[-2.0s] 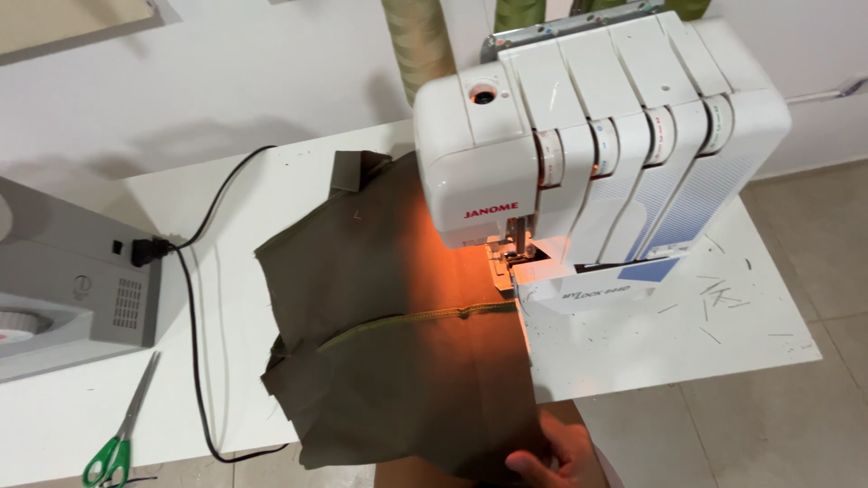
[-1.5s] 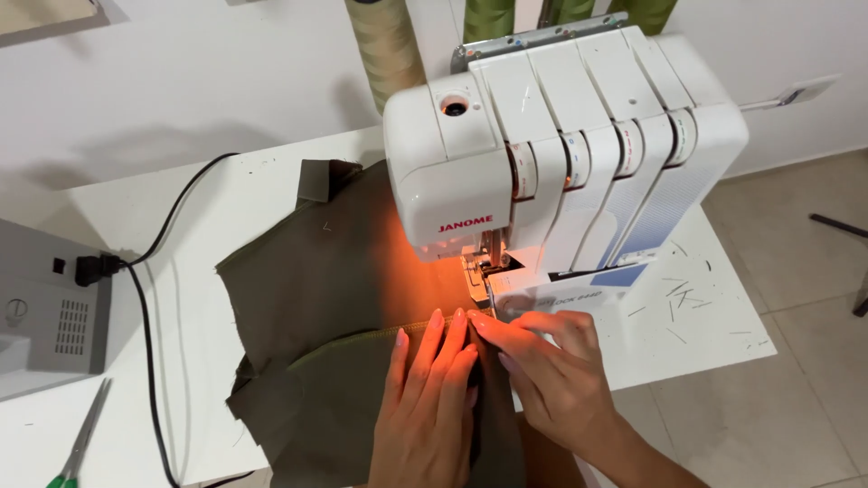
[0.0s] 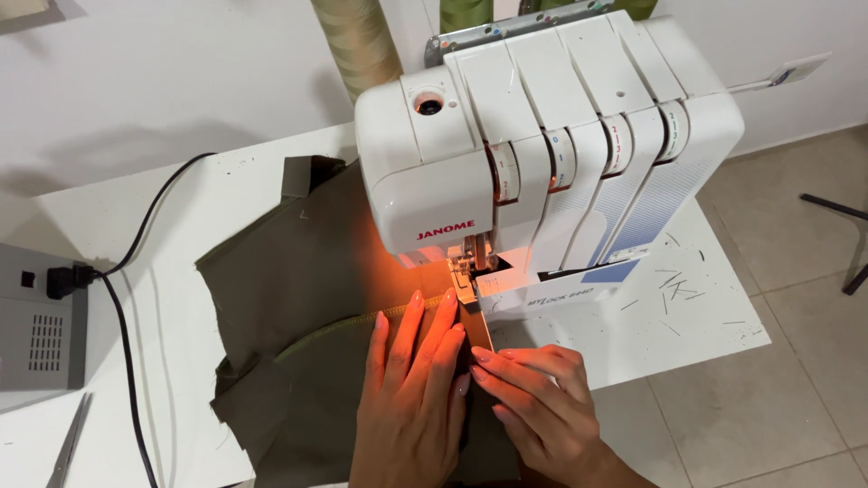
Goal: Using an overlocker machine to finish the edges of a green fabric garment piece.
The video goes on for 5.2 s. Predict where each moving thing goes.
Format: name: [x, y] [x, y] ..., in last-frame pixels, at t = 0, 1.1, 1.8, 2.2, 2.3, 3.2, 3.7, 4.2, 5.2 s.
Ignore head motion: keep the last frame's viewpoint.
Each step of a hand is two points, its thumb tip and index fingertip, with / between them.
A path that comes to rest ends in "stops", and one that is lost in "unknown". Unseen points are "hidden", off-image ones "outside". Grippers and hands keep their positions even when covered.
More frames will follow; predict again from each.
olive green fabric garment piece: [342, 325] [334, 316] [335, 307] [334, 306] [332, 303] [323, 295] [322, 287] [322, 282] [319, 272]
left hand: [460, 373]/[464, 338] [451, 349]/[455, 303] [450, 330]/[456, 285] [444, 319]/[451, 276] [444, 315]/[450, 276] [434, 289]/[441, 278] [427, 276]/[425, 298] [423, 265]/[438, 270] [413, 250]/[432, 233]

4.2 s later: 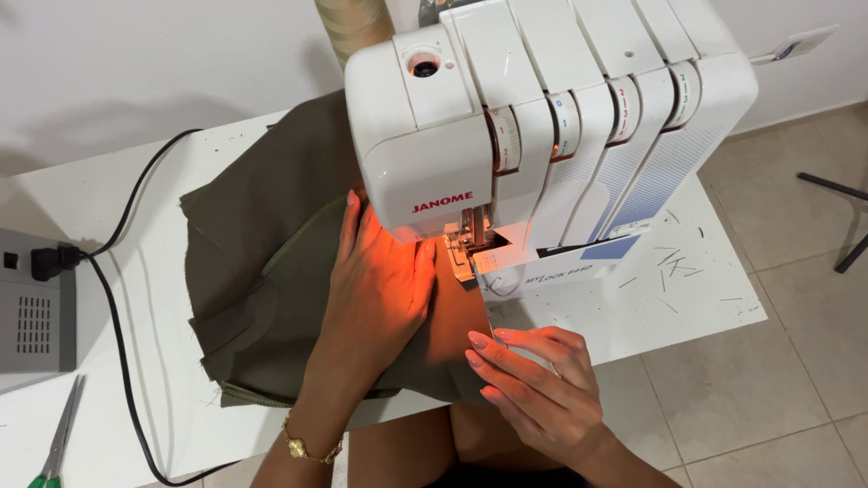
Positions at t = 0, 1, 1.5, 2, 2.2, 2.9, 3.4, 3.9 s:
olive green fabric garment piece: [315, 263] [311, 252] [309, 247] [310, 238] [308, 235] [303, 226] [301, 218] [295, 212]
left hand: [419, 244]/[434, 250] [409, 229]/[428, 212] [411, 217]/[429, 190] [401, 210]/[426, 168] [399, 208]/[422, 164] [406, 196]/[412, 141] [402, 186]/[403, 129] [397, 176]/[398, 126]
right hand: [490, 380]/[473, 364] [489, 380]/[470, 365] [489, 380]/[471, 362] [491, 377]/[472, 357] [493, 371]/[473, 354] [487, 365]/[468, 335] [487, 354]/[469, 320] [488, 345]/[470, 312]

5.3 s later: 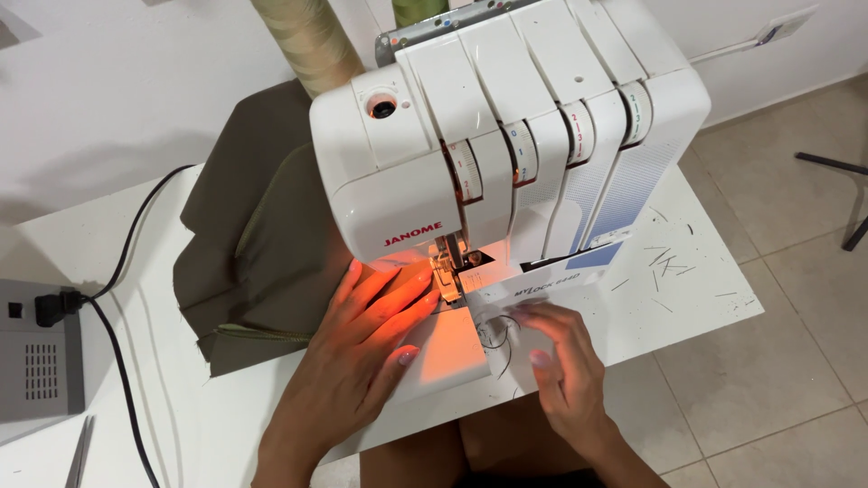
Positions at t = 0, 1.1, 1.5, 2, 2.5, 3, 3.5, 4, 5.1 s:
olive green fabric garment piece: [278, 233] [269, 219] [264, 216] [257, 210] [247, 203] [230, 204] [215, 204] [199, 206] [211, 252]
left hand: [410, 349]/[439, 300] [395, 306]/[422, 266] [389, 296]/[421, 262] [390, 278]/[369, 311] [377, 262]/[386, 253] [346, 244]/[385, 215] [356, 176]/[356, 195] [315, 122]/[313, 144] [307, 285]/[319, 320]
right hand: [539, 349]/[519, 316] [542, 337]/[520, 317] [543, 337]/[521, 317] [542, 335]/[519, 318] [542, 335]/[519, 318] [542, 335]/[519, 320] [541, 333]/[519, 318] [540, 327]/[518, 316] [371, 268]/[346, 267]

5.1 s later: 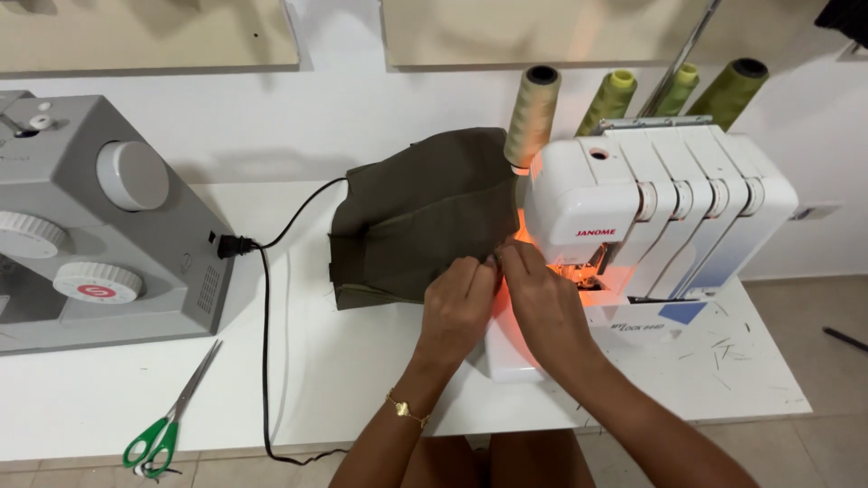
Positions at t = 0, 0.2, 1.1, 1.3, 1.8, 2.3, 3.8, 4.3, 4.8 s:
olive green fabric garment piece: [423, 220] [422, 222] [342, 213] [331, 292] [406, 404] [470, 393] [480, 376] [483, 367] [489, 375]
left hand: [491, 256]/[485, 285] [492, 268]/[484, 297] [234, 47]/outside [235, 21]/outside [461, 293]/[463, 291] [522, 341]/[466, 329] [512, 320]/[465, 301] [511, 312]/[468, 305] [543, 155]/[567, 178]
right hand: [518, 266]/[506, 258] [523, 275]/[510, 278] [428, 264]/[491, 152] [399, 261]/[459, 282] [465, 344]/[467, 288] [531, 418]/[539, 371] [534, 397]/[548, 356] [538, 369]/[541, 343] [539, 377]/[541, 348]

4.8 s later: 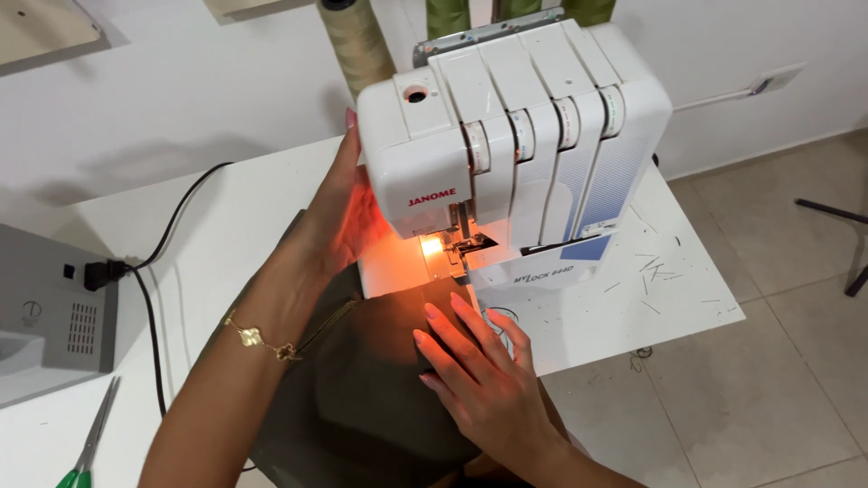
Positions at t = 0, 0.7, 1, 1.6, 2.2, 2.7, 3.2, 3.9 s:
olive green fabric garment piece: [359, 380] [359, 378] [352, 378] [329, 354] [330, 345] [331, 345] [334, 338] [333, 331]
left hand: [352, 111]/[425, 124] [356, 117]/[413, 108] [352, 157]/[403, 137] [428, 338]/[448, 292] [429, 331]/[446, 290] [426, 328]/[445, 287] [424, 316]/[443, 278] [426, 302]/[441, 256]
right hand: [423, 365]/[417, 336] [420, 360]/[424, 327] [427, 368]/[422, 336] [461, 385]/[444, 358] [460, 384]/[442, 360] [458, 381]/[443, 356] [460, 378]/[443, 352] [462, 372]/[445, 345]

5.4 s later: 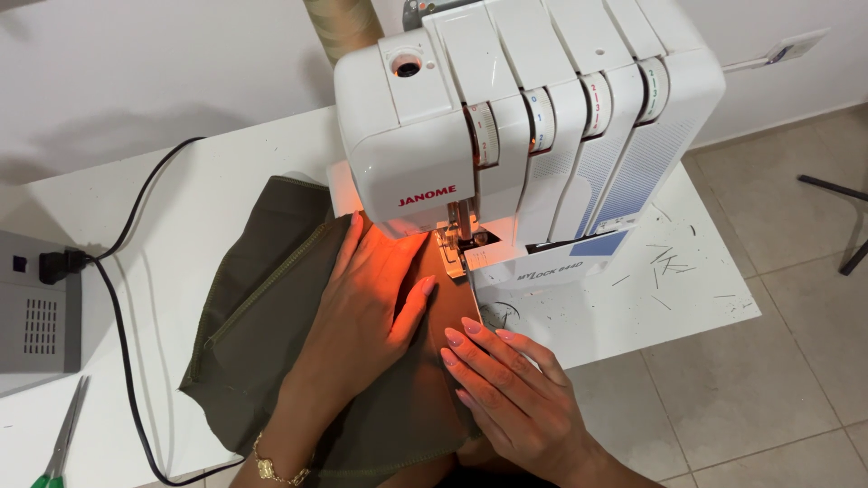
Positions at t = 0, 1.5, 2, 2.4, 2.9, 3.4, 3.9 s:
olive green fabric garment piece: [319, 336] [323, 318] [324, 315] [326, 311] [333, 308] [337, 301] [339, 294]
left hand: [430, 279]/[432, 239] [414, 233]/[426, 210] [401, 226]/[420, 207] [402, 211]/[419, 194] [385, 205]/[419, 166] [392, 206]/[413, 155] [399, 194]/[409, 137]
right hand: [468, 383]/[446, 355] [464, 409]/[443, 352] [462, 403]/[444, 349] [464, 400]/[446, 346] [460, 392]/[444, 339] [466, 375]/[446, 325] [464, 361]/[447, 315]

